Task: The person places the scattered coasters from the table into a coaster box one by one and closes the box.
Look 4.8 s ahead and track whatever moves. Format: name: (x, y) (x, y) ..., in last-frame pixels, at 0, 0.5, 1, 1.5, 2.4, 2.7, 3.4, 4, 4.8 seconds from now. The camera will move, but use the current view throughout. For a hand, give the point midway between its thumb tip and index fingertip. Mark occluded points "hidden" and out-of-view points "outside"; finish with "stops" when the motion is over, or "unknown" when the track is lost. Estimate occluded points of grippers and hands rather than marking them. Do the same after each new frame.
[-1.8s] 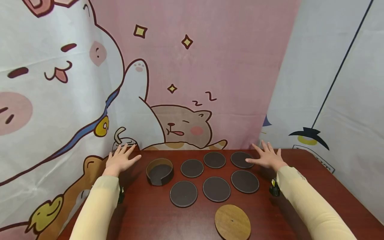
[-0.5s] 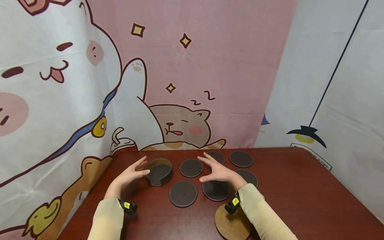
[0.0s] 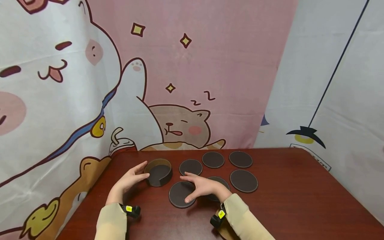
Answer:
dark round coaster: (182, 195) (182, 195) (183, 196) (182, 196) (185, 183) (185, 180) (181, 167) (174, 158) (164, 160)
right hand: (186, 188) (184, 197) (184, 199) (183, 200) (187, 188) (187, 185) (184, 172) (177, 161) (165, 162)

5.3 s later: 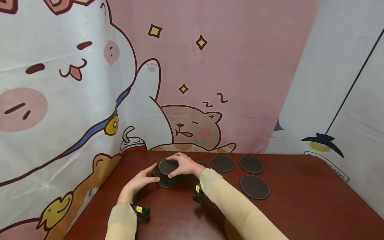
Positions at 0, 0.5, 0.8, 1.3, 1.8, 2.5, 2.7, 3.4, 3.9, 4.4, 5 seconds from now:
dark round coaster: (169, 166) (166, 171) (167, 173) (169, 177) stops
dark round coaster: (203, 165) (203, 165) (203, 165) (203, 165) (203, 165) (201, 173) (201, 173) (203, 159) (207, 151) (207, 151) (191, 157)
right hand: (171, 168) (168, 172) (169, 172) (173, 169) (195, 168) (201, 175) (201, 175) (203, 161) (207, 153) (208, 154) (192, 160)

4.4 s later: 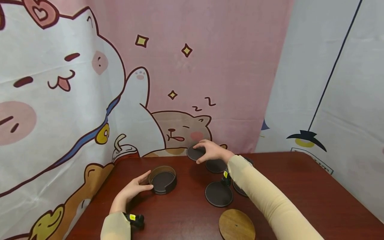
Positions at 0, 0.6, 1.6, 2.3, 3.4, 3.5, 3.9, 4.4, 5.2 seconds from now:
dark round coaster: (196, 153) (182, 160) (164, 171) (160, 175) (163, 180) stops
right hand: (199, 156) (185, 163) (167, 174) (162, 178) (173, 170) (179, 168) (202, 167) (217, 165) (217, 167)

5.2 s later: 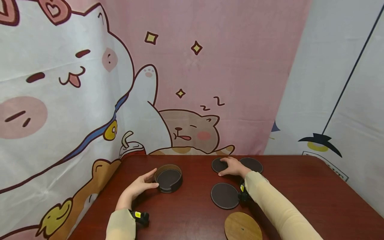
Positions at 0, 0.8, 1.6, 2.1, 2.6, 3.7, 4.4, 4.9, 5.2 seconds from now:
dark round coaster: (221, 165) (220, 163) (219, 159) (210, 160) (196, 163) (169, 172) (167, 174) stops
right hand: (224, 168) (222, 167) (221, 163) (212, 165) (198, 168) (173, 176) stops

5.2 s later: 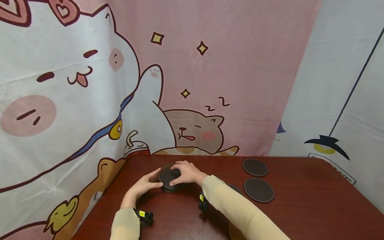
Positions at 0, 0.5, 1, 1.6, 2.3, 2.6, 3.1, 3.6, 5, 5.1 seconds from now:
dark round coaster: (235, 190) (235, 190) (235, 190) (238, 194) (233, 194) (234, 194) (235, 187) (236, 173) (204, 172) (198, 172)
right hand: (174, 177) (200, 176) (224, 188) (229, 200) (230, 201) (231, 202) (232, 194) (233, 179) (204, 177) (199, 176)

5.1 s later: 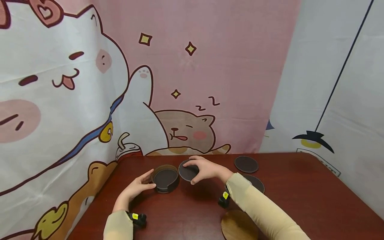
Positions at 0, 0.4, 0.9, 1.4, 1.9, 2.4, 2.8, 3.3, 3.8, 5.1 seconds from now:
dark round coaster: (190, 171) (176, 168) (167, 170) (161, 174) (162, 176) (163, 177) stops
right hand: (191, 175) (178, 173) (168, 173) (163, 176) (163, 178) (171, 173) (193, 164) (220, 160) (242, 161) (244, 159)

